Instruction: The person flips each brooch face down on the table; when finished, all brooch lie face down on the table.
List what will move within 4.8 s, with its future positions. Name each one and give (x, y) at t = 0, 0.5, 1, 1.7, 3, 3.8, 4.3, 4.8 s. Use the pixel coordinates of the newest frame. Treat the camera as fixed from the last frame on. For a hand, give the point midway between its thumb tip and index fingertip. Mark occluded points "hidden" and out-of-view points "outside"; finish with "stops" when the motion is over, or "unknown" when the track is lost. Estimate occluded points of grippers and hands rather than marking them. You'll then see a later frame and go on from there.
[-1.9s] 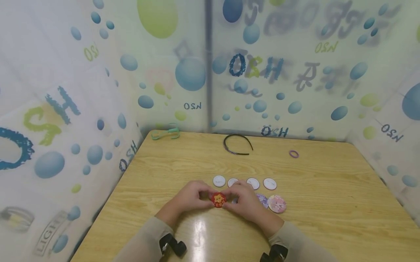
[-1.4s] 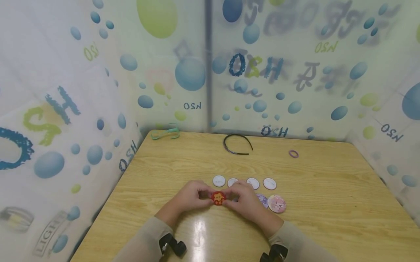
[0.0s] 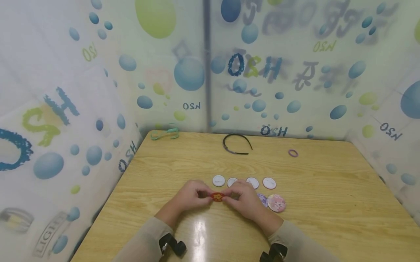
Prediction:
red brooch with gold star: (218, 196) (218, 197) (219, 199) (219, 202) (218, 203) (220, 206) stops
left hand: (210, 199) (209, 199) (212, 202) (212, 204) (212, 203) (230, 203) stops
right hand: (218, 198) (218, 199) (219, 202) (218, 206) (219, 204) (234, 202) (233, 203) (231, 205)

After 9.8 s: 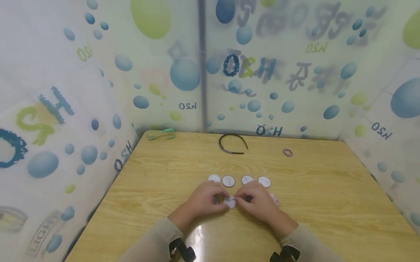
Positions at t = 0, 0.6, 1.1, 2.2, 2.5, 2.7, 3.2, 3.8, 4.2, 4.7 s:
left hand: (225, 203) (236, 202) (251, 201) (247, 200) (246, 200) (246, 199) (246, 198) (245, 196) stops
right hand: (232, 199) (246, 197) (251, 198) (249, 201) (248, 200) (248, 201) (248, 199) (250, 196) stops

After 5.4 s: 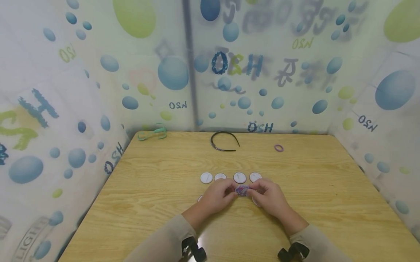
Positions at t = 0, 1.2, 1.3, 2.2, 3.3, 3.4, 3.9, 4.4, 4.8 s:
left hand: (234, 193) (236, 196) (236, 196) (235, 200) (252, 197) stops
right hand: (245, 191) (244, 196) (243, 197) (242, 203) (260, 196) stops

